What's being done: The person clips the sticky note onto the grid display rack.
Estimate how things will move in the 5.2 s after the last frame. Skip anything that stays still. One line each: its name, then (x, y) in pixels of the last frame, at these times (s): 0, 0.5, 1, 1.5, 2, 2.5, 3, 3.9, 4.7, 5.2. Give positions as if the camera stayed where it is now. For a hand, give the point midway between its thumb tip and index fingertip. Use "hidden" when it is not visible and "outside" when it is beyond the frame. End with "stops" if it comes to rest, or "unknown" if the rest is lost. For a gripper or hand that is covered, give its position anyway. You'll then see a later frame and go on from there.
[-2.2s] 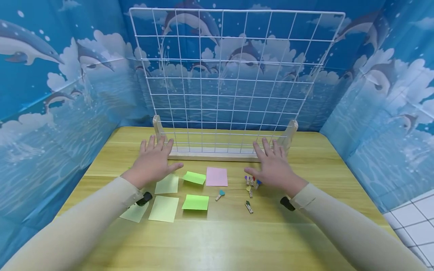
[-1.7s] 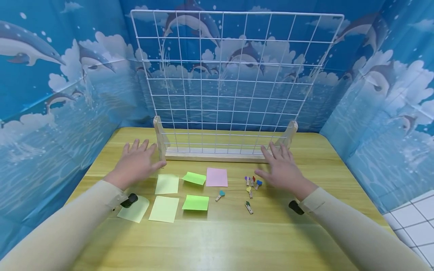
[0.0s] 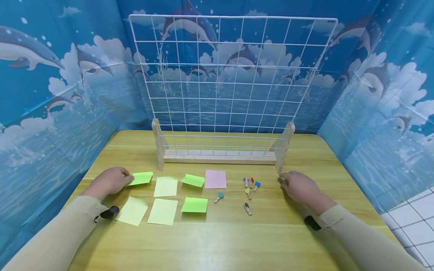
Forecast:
bright green sticky note: (141, 178) (141, 180) (142, 181) (141, 180) (141, 181) (140, 180) (142, 167) (165, 139) (172, 117) (175, 113)
small wooden clip with green decoration: (281, 181) (282, 181) (281, 180) (278, 181) (280, 181) (279, 179) (276, 177) (263, 171) (252, 165) (248, 165)
left hand: (138, 177) (140, 178) (141, 178) (141, 176) (143, 175) (143, 170) (144, 156) (163, 126) (169, 100) (173, 97)
right hand: (287, 181) (289, 184) (287, 183) (284, 183) (286, 184) (282, 181) (279, 179) (268, 171) (259, 166) (254, 165)

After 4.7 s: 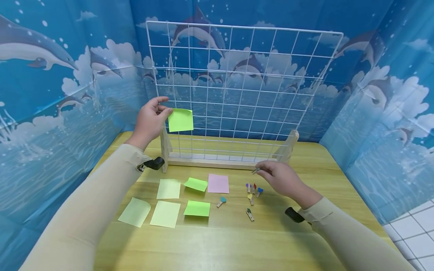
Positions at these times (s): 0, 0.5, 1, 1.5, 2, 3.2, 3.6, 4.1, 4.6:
small wooden clip with green decoration: (256, 170) (252, 170) (245, 166) (229, 149) (205, 124) (192, 103) stops
right hand: (263, 171) (258, 170) (251, 168) (236, 149) (213, 123) (198, 101) stops

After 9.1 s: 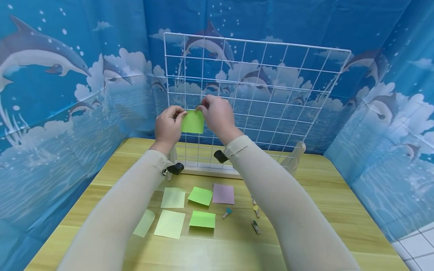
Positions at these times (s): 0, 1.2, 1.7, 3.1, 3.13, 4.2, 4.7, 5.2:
left hand: (193, 112) (192, 111) (191, 113) (184, 123) (184, 124) (186, 153) (186, 161) (185, 168)
right hand: (205, 106) (206, 107) (207, 109) (239, 132) (240, 133) (267, 163) (270, 173) (270, 179)

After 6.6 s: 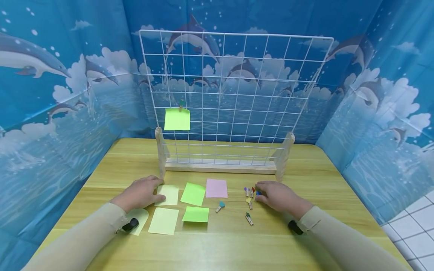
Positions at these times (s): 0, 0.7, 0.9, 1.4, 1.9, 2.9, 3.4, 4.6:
pale yellow sticky note: (167, 195) (167, 195) (167, 196) (168, 196) (170, 193) (175, 183) (178, 178) (194, 144)
small wooden clip with blue decoration: (258, 194) (259, 194) (259, 194) (259, 198) (259, 197) (257, 188) stops
left hand: (171, 190) (171, 193) (172, 194) (172, 192) (171, 184) (179, 175) (182, 170) (196, 130)
right hand: (262, 191) (262, 196) (263, 197) (265, 198) (268, 198) (267, 190) stops

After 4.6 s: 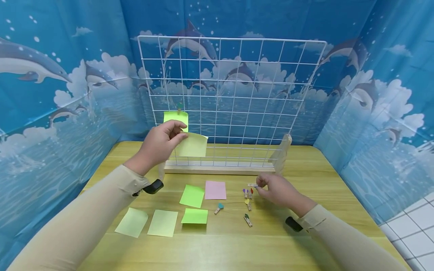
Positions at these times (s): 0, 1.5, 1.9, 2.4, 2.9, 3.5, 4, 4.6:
pale yellow sticky note: (192, 145) (201, 125) stops
small wooden clip with blue decoration: (254, 185) (230, 133) (220, 120) (210, 112) (207, 112) stops
left hand: (194, 132) (202, 110) stops
right hand: (263, 188) (241, 134) (232, 121) (223, 114) (218, 113) (217, 112) (216, 111) (212, 108)

